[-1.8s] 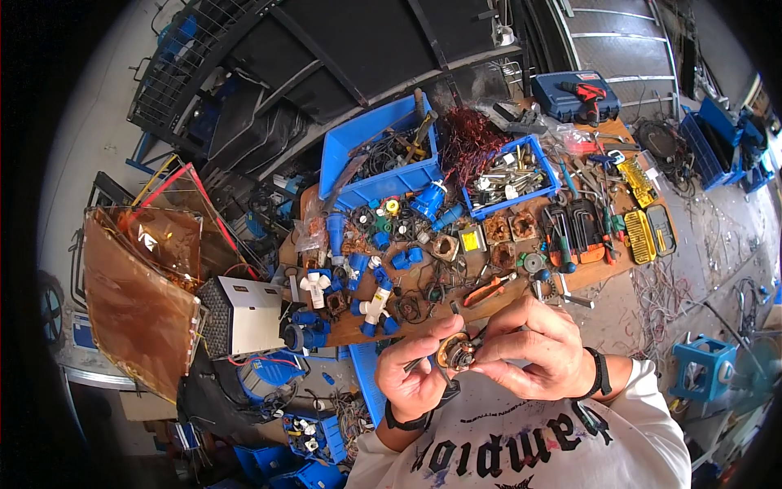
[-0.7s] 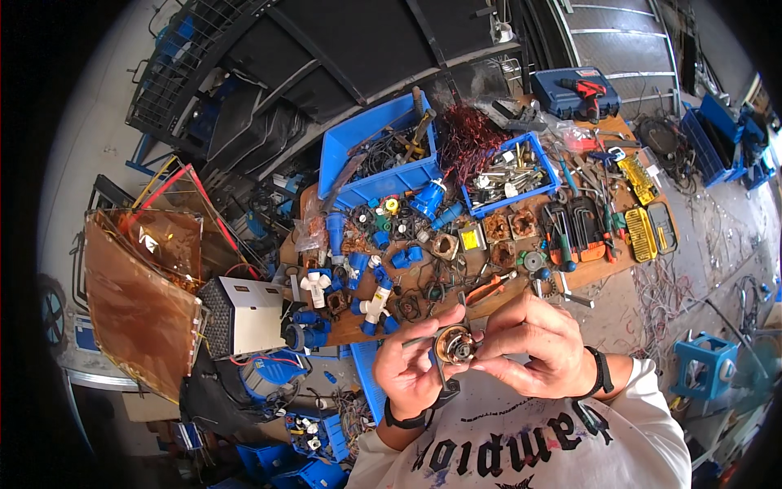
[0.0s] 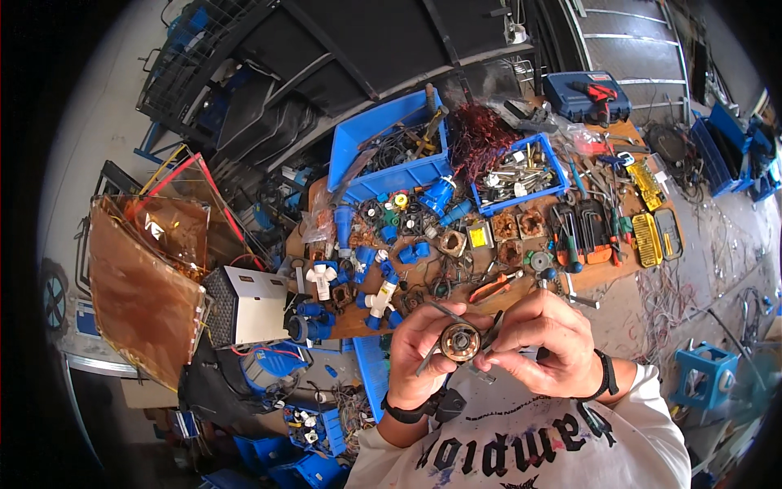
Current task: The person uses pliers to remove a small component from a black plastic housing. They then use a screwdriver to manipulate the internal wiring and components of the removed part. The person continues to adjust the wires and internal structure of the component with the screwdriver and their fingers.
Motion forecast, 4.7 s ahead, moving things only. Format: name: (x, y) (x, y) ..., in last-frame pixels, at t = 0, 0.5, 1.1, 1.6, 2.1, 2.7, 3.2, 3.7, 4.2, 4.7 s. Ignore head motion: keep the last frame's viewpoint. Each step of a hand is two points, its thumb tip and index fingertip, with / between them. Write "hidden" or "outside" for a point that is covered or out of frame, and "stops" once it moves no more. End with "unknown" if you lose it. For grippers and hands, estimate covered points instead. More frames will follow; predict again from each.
round metal component with black arms: (461, 342) (456, 341) (461, 339) (419, 307) (420, 301) (468, 307) (468, 315) (465, 319) (457, 315) (436, 277)
left hand: (447, 370)/(455, 305) (437, 361)/(453, 308) (452, 359)/(454, 309) (406, 314)/(413, 288) (406, 301)/(417, 290) (459, 301)/(471, 300) (460, 304)/(471, 308) (457, 310)/(468, 312) (450, 311)/(459, 305) (432, 285)/(434, 256)
right hand: (488, 361)/(498, 346) (487, 358)/(495, 341) (486, 355)/(492, 339) (519, 330)/(521, 318) (613, 272)/(617, 270) (597, 298)/(595, 302) (594, 314)/(591, 319) (592, 320)/(589, 323) (608, 314)/(605, 316) (635, 258)/(634, 253)

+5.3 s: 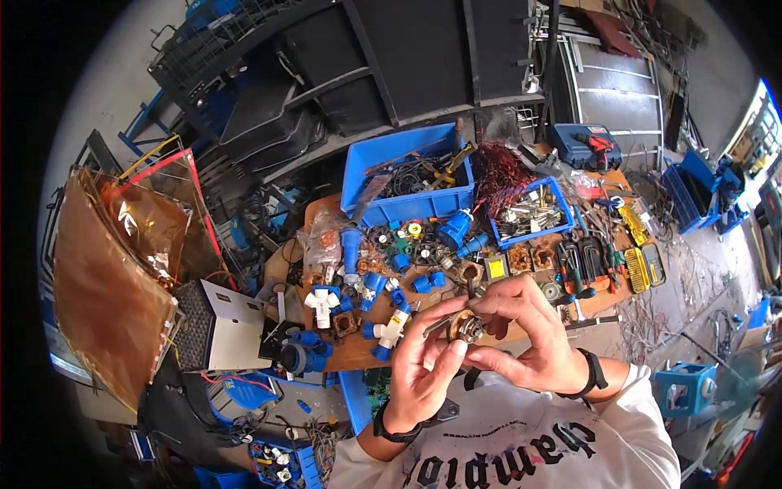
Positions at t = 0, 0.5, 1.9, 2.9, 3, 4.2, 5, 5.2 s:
round metal component with black arms: (466, 328) (434, 355) (427, 375) (410, 375) stops
left hand: (460, 341)/(450, 294) (432, 374)/(426, 317) (444, 426)/(417, 341) (437, 422)/(398, 350) (437, 421)/(398, 351) (445, 435)/(399, 352) (441, 433)/(396, 358) (426, 423)/(396, 358)
right hand: (472, 358)/(477, 306) (438, 378)/(442, 337) (429, 393)/(432, 352) (415, 394)/(414, 354) (414, 396)/(416, 354) (422, 392)/(415, 356) stops

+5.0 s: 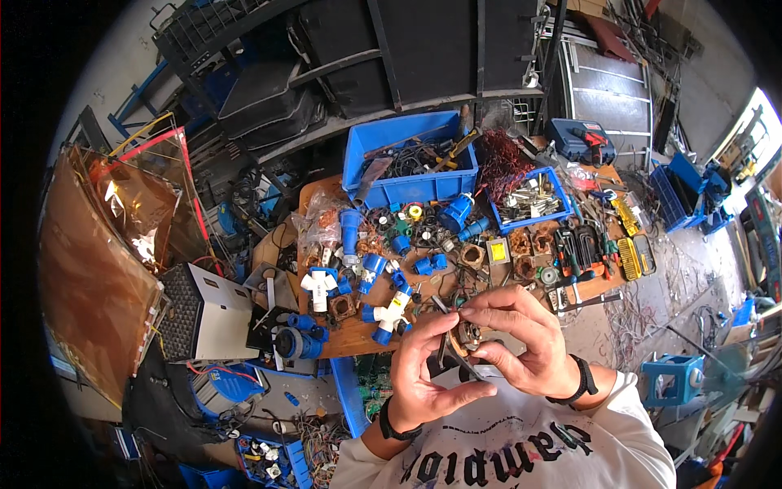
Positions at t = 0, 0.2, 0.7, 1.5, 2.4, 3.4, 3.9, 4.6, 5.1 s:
round metal component with black arms: (463, 337) (463, 337) (456, 337) (451, 329) (462, 332) (436, 303) (436, 300) (512, 310) (505, 333)
left hand: (493, 396)/(447, 314) (478, 386)/(445, 316) (452, 358)/(442, 309) (442, 342)/(443, 300) (457, 345)/(459, 319) (436, 311)/(418, 281) (440, 297)/(434, 283) (515, 305)/(503, 302) (507, 325)/(492, 326)
right hand: (475, 352)/(467, 312) (475, 353)/(467, 312) (470, 354)/(469, 310) (478, 339)/(484, 306) (480, 333)/(486, 325) (487, 326)/(489, 303) (634, 298)/(635, 291) (620, 301)/(616, 298) (609, 294)/(605, 287)

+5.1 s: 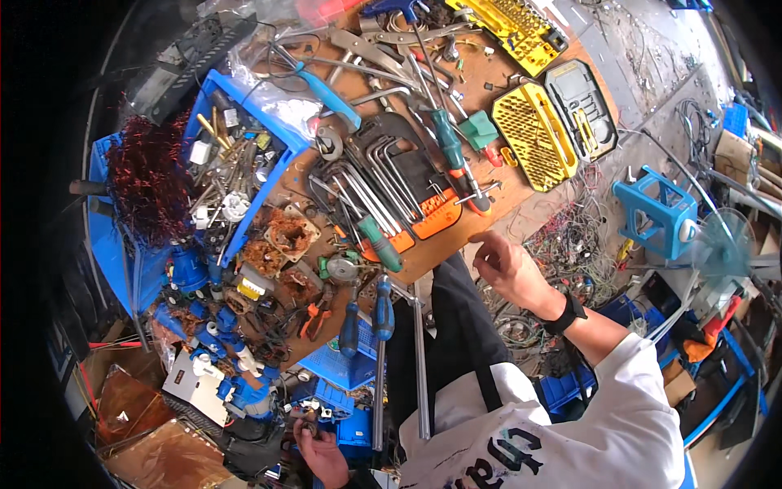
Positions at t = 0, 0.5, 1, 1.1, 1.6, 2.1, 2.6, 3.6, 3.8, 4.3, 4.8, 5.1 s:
round metal component with black arms: (308, 429) (317, 430) (323, 434) (324, 435) (328, 436) (327, 437) (321, 443) (281, 464) (260, 470) outside outside outside
left hand: (300, 432)/(297, 418) (308, 434)/(302, 420) (314, 437)/(307, 424) (316, 438)/(309, 425) (322, 440)/(316, 428) (320, 440)/(315, 425) (313, 449)/(307, 434) (276, 469)/(269, 457) (259, 475)/(249, 462) outside outside outside
right hand: (481, 264)/(475, 242) (478, 222)/(481, 197) (474, 224)/(466, 194) (471, 224)/(464, 196) (473, 224)/(474, 189) unknown

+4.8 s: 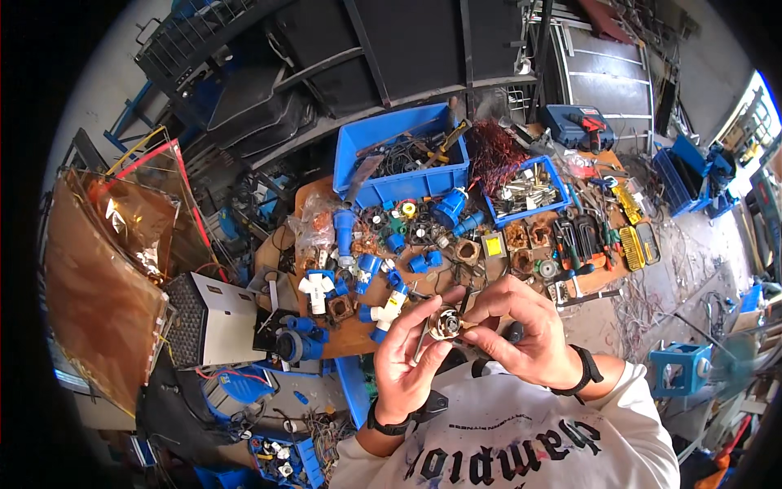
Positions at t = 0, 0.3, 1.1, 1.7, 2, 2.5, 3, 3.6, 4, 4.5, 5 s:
left hand: (446, 345)/(435, 295) (451, 347)/(440, 300) (454, 340)/(443, 311) (452, 346)/(436, 310) (433, 343)/(418, 303) (435, 342)/(419, 308) (441, 338)/(433, 321) (441, 330)/(441, 319) (434, 327)/(442, 318) stops
right hand: (470, 338)/(470, 318) (471, 339)/(474, 318) (465, 340)/(466, 323) (472, 337)/(474, 324) (464, 334)/(467, 319) (455, 332)/(456, 318) (464, 328)/(464, 318) stops

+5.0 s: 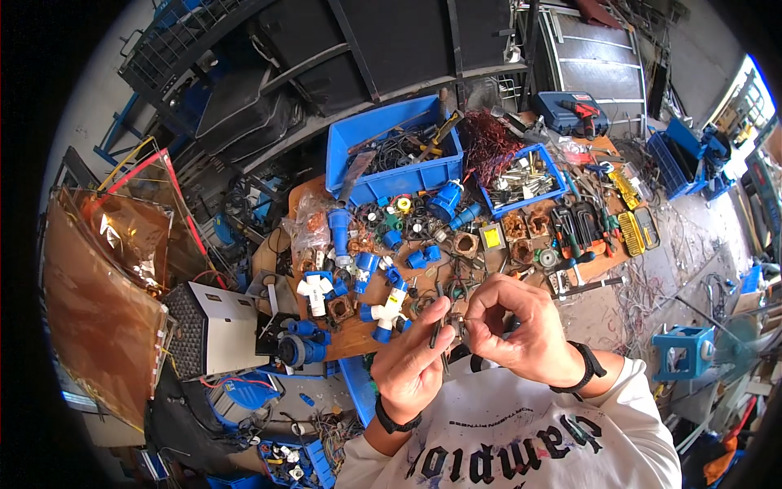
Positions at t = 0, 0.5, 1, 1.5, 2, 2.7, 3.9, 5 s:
round metal component with black arms: (453, 328) (466, 324) (536, 306) (602, 297) (615, 294) (611, 288) (613, 283) (628, 278)
left hand: (433, 331)/(451, 322) (450, 327)/(465, 315) (518, 310)/(539, 296) (580, 302)/(607, 286) (590, 296)/(619, 283) (609, 307)/(604, 266) (611, 303)/(600, 254) (624, 290)/(621, 261)
right hand: (469, 331)/(477, 321) (482, 324)/(489, 319) (547, 308)/(555, 298) (610, 300)/(617, 291) (625, 298)/(632, 288) (635, 287)/(638, 281) (636, 276)/(636, 257) (649, 276)/(652, 264)

